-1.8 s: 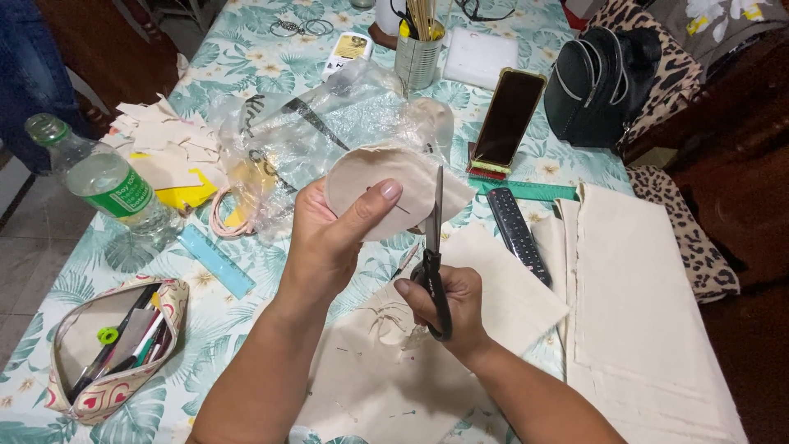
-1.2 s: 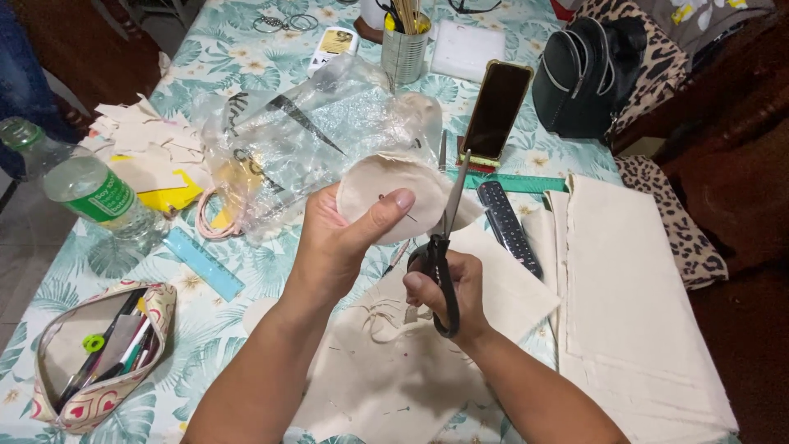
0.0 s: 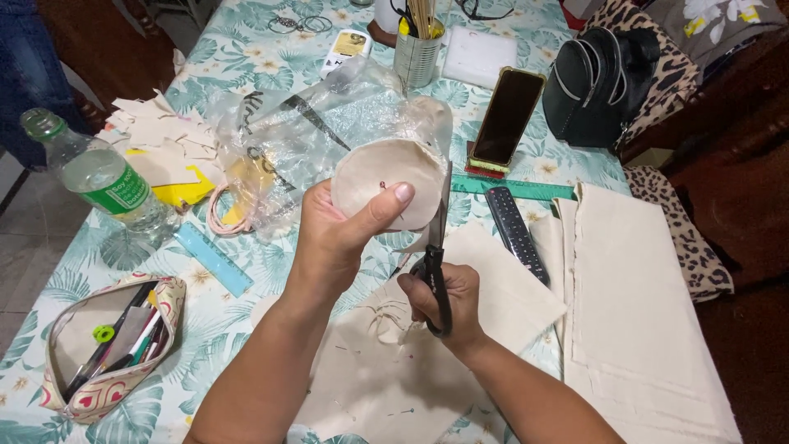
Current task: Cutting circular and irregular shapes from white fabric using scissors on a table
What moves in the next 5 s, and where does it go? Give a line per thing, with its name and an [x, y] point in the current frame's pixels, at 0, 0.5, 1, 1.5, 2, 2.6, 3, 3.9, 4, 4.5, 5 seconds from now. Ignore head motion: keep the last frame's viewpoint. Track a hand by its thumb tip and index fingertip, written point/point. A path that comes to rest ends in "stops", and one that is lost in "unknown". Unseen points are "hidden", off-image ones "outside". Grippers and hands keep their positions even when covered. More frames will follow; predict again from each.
black-handled scissors: [435, 254] [453, 252] [450, 252] [444, 251] [451, 241] [452, 245] [452, 246] [446, 249] [446, 248] [443, 251] [454, 245]
white fabric circle: [388, 185] [413, 203] [409, 200] [401, 193] [407, 202] [413, 201] [414, 202] [401, 189] [401, 189] [396, 185] [409, 194]
left hand: [411, 190]/[406, 185] [436, 210]/[427, 206] [433, 210]/[425, 201] [423, 202]/[414, 196] [436, 213]/[422, 211] [439, 210]/[427, 206] [438, 212]/[426, 207] [431, 204]/[423, 190] [428, 204]/[421, 188] [418, 200]/[414, 182] [431, 211]/[424, 198]
right hand: [396, 276]/[416, 311] [415, 280]/[420, 293] [415, 277]/[424, 304] [407, 277]/[421, 306] [421, 272]/[427, 275] [418, 273]/[421, 280] [418, 269]/[421, 286] [412, 269]/[426, 300] [412, 269]/[426, 300] [408, 273]/[424, 304] [420, 275]/[428, 285]

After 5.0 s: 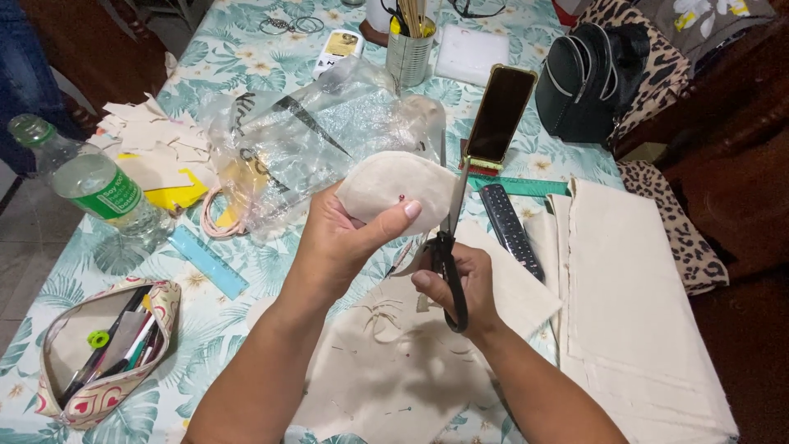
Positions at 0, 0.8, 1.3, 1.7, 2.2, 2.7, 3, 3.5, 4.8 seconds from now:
black-handled scissors: [445, 242] [450, 246] [443, 250] [441, 252] [438, 252] [432, 252] [444, 252] [447, 250] [451, 248]
white fabric circle: [397, 192] [407, 199] [399, 192] [398, 193] [393, 188] [383, 180] [401, 192] [407, 196] [413, 195]
left hand: [419, 208]/[412, 195] [430, 216]/[421, 201] [423, 210]/[415, 195] [418, 210]/[415, 192] [412, 207]/[409, 189] [405, 200]/[404, 183] [417, 210]/[412, 197] [425, 215]/[420, 201] [424, 213]/[422, 202]
right hand: [411, 273]/[420, 283] [413, 274]/[419, 289] [406, 273]/[417, 303] [407, 273]/[419, 304] [403, 274]/[419, 306] [396, 274]/[414, 305] [406, 279]/[415, 300] [411, 270]/[419, 299] [413, 273]/[419, 292]

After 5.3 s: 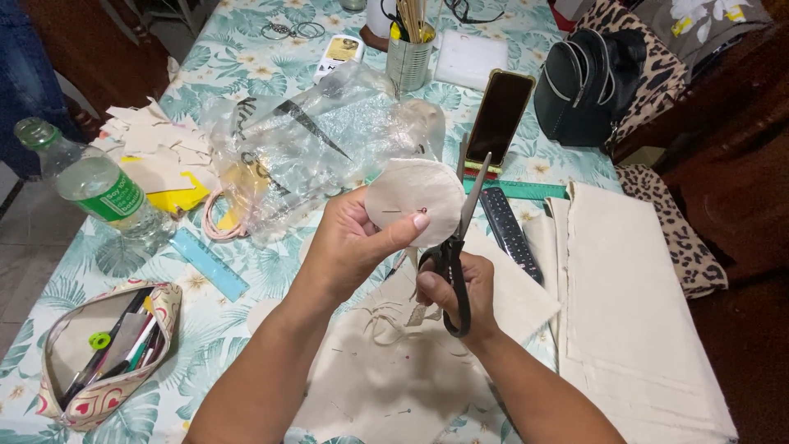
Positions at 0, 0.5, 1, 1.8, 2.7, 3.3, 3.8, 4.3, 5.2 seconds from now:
white fabric circle: [414, 202] [405, 193] [395, 186] [416, 203] [403, 192] [411, 198] [415, 203] [408, 196] [396, 191]
left hand: [424, 223]/[422, 211] [415, 212]/[415, 201] [404, 202]/[402, 196] [427, 219]/[421, 209] [412, 204]/[409, 195] [415, 206]/[415, 194] [421, 213]/[424, 198] [410, 202]/[415, 190] [391, 200]/[399, 169]
right hand: [417, 273]/[421, 286] [411, 271]/[421, 298] [404, 273]/[422, 305] [418, 275]/[425, 299] [412, 272]/[430, 308] [415, 276]/[425, 301] [422, 271]/[429, 296] [417, 270]/[431, 303] [408, 276]/[424, 307]

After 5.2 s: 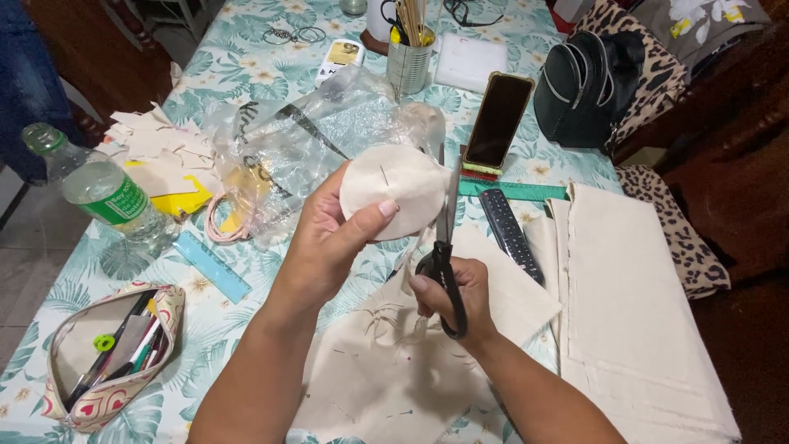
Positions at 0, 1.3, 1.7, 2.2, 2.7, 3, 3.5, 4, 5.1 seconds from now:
black-handled scissors: [443, 250] [444, 249] [442, 250] [453, 251] [451, 248] [450, 247] [450, 249] [446, 250] [515, 331]
white fabric circle: [393, 191] [392, 190] [392, 188] [409, 203] [405, 199] [403, 198] [403, 196] [392, 195] [407, 256]
left hand: [389, 199]/[397, 169] [391, 196]/[393, 182] [407, 194]/[404, 187] [431, 213]/[425, 204] [425, 213]/[418, 199] [420, 209]/[415, 197] [416, 204]/[414, 193] [402, 204]/[401, 194] [417, 279]/[423, 268]
right hand: [407, 275]/[423, 306] [408, 274]/[427, 306] [408, 273]/[423, 301] [419, 277]/[425, 293] [416, 272]/[425, 295] [415, 270]/[426, 299] [414, 269]/[428, 301] [414, 269]/[433, 298] [464, 295]/[437, 276]

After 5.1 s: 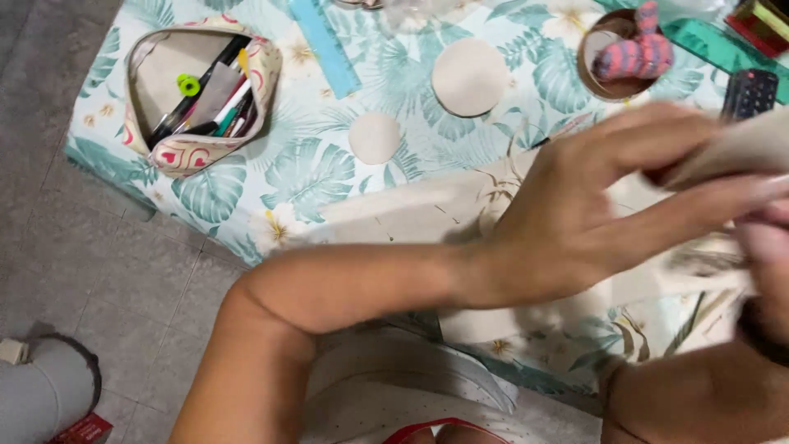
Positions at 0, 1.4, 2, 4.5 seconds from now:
black-handled scissors: [764, 328] [697, 145] [682, 140] hidden
white fabric circle: [737, 148] [475, 79] [502, 73] [438, 86]
left hand: [739, 205]/[752, 185] [456, 86]/[442, 62] [490, 103]/[471, 107] [494, 221]/[534, 180]
right hand: [706, 237]/[651, 183] [629, 151]/[639, 164] [622, 164]/[630, 157] unknown

